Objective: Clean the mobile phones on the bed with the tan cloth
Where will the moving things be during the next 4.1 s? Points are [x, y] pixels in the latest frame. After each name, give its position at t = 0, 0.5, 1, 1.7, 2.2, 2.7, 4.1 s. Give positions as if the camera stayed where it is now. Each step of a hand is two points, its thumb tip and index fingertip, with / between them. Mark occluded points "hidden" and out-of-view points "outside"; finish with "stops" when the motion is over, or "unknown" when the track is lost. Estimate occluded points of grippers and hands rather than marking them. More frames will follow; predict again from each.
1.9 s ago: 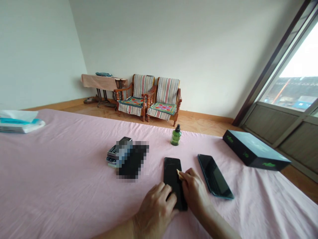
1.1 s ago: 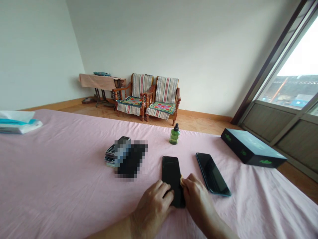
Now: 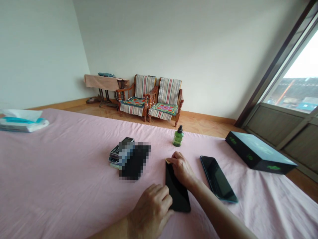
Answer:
small tan cloth: [168, 161] [172, 197] [175, 190] [167, 183] [174, 201] [176, 159] [166, 160]
left hand: [172, 214]/[172, 211] [169, 207]/[168, 197] [170, 211]/[172, 171] [170, 215]/[168, 166] [172, 221]/[170, 168] [174, 216]/[174, 184] [173, 215]/[175, 189]
right hand: [173, 161]/[166, 165] [177, 199]/[167, 203] [185, 193]/[172, 192] [173, 183]/[163, 186] [180, 202]/[169, 203] [180, 162]/[172, 160] [172, 162]/[164, 163]

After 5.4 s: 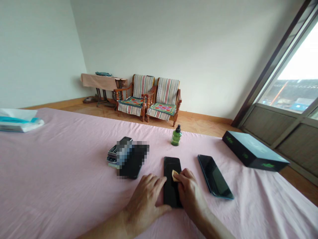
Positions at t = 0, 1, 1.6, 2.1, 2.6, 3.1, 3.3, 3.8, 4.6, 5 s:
silver-backed smartphone with black screen: [172, 182] [177, 178] [173, 176] [181, 185] [178, 177] [171, 174] [174, 171] [176, 169] [173, 171] [172, 169]
small tan cloth: [175, 175] [182, 175] [189, 163] [189, 161] [174, 184] [190, 165] [195, 161] [163, 169] [185, 159] [187, 159]
left hand: [168, 211]/[170, 181] [168, 186]/[165, 175] [166, 188]/[166, 192] [174, 207]/[175, 203] [169, 203]/[169, 205] [160, 179]/[163, 177] [159, 176]/[161, 175] [160, 175]/[160, 175] [158, 174]/[164, 168] [154, 168]/[160, 167]
right hand: [182, 181]/[172, 181] [181, 171]/[176, 172] [189, 166]/[186, 166] [191, 166]/[186, 159] [179, 195]/[170, 183] [193, 171]/[187, 162] [197, 166]/[193, 158] [168, 178]/[159, 167] [187, 164]/[183, 156] [190, 163]/[185, 157]

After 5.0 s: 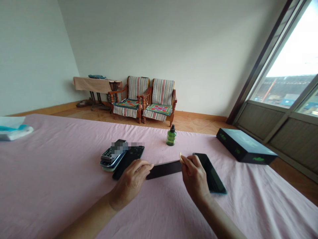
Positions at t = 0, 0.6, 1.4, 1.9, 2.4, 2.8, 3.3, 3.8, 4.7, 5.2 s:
silver-backed smartphone with black screen: [165, 169] [164, 170] [167, 168] [167, 168] [165, 167] [166, 167] [165, 167] [166, 167] [166, 167] [162, 161]
small tan cloth: [181, 159] [176, 160] [185, 173] [184, 174] [174, 159] [181, 157] [176, 158] [184, 163] [182, 172] [180, 172]
left hand: [148, 170]/[155, 168] [149, 171]/[155, 169] [150, 170]/[156, 168] [150, 171]/[156, 169] [149, 170]/[155, 167] [149, 170]/[155, 168] [149, 171]/[156, 168] [151, 173]/[158, 171] [150, 172]/[156, 169] [145, 166]/[145, 160]
right hand: [184, 163]/[179, 156] [178, 165]/[173, 158] [185, 161]/[186, 170] [185, 160]/[185, 170] [178, 165]/[172, 155] [183, 162]/[178, 152] [179, 165]/[173, 154] [185, 155]/[182, 160] [183, 163]/[183, 170] [177, 160]/[178, 169]

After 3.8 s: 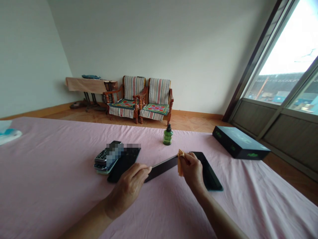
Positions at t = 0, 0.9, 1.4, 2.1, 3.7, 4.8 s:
silver-backed smartphone with black screen: [162, 168] [162, 168] [158, 162] [163, 165] [166, 172] [163, 173]
small tan cloth: [180, 163] [179, 171] [177, 171] hidden [184, 161] [169, 164]
left hand: [147, 174]/[154, 172] [146, 174]/[152, 170] [141, 167]/[140, 161] [149, 175]/[151, 168] [154, 186]/[159, 183] [152, 184]/[158, 182]
right hand: [182, 155]/[178, 159] [180, 163]/[180, 170] [173, 160]/[175, 169] unknown

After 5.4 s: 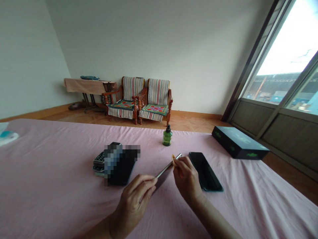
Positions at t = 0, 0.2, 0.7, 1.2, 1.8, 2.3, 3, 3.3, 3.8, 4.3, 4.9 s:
silver-backed smartphone with black screen: [164, 173] [164, 173] [161, 171] [162, 170] [162, 171] [160, 171] [160, 171] [160, 171] [159, 171] [161, 170] [158, 171]
small tan cloth: [174, 161] [171, 164] [179, 159] [182, 158] [186, 159] [178, 162] [176, 164] [171, 164] [170, 165] [184, 160] [163, 165]
left hand: [151, 187]/[159, 184] [151, 187]/[158, 184] [146, 176]/[151, 175] [145, 173]/[150, 170] [142, 171]/[148, 169] [143, 173]/[149, 171] stops
right hand: [177, 166]/[170, 160] [175, 169]/[166, 163] [183, 164]/[177, 158] [184, 163]/[178, 158] [187, 162]/[185, 161] [182, 167]/[176, 163] [180, 169]/[173, 165] [176, 171]/[168, 165] [175, 172]/[166, 165] [186, 163]/[182, 161] [167, 173]/[159, 163]

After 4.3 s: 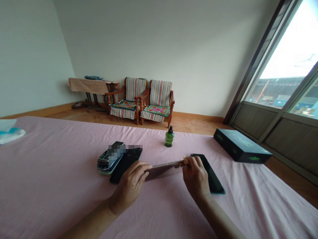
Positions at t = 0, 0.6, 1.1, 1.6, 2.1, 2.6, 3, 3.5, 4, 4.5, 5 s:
small tan cloth: [186, 161] [165, 165] [144, 169] [174, 162] [186, 168] [182, 167] [178, 169] [178, 172] [177, 159] [168, 165] [165, 175]
left hand: [146, 172]/[152, 170] [146, 172]/[152, 169] [145, 174]/[143, 159] [147, 173]/[149, 164] [147, 176]/[152, 173] [145, 179]/[151, 179] [149, 180]/[153, 179] [156, 162]/[161, 156] [153, 166]/[159, 162] [157, 171]/[160, 170] [158, 175]/[163, 174]
right hand: [188, 164]/[184, 162] [169, 173]/[161, 163] [147, 179]/[141, 172] [178, 168]/[172, 160] [188, 168]/[185, 171] [185, 170]/[179, 168] [180, 169]/[174, 169] [182, 166]/[176, 164] [183, 168]/[176, 156] [173, 179]/[166, 163] [171, 188]/[166, 172]

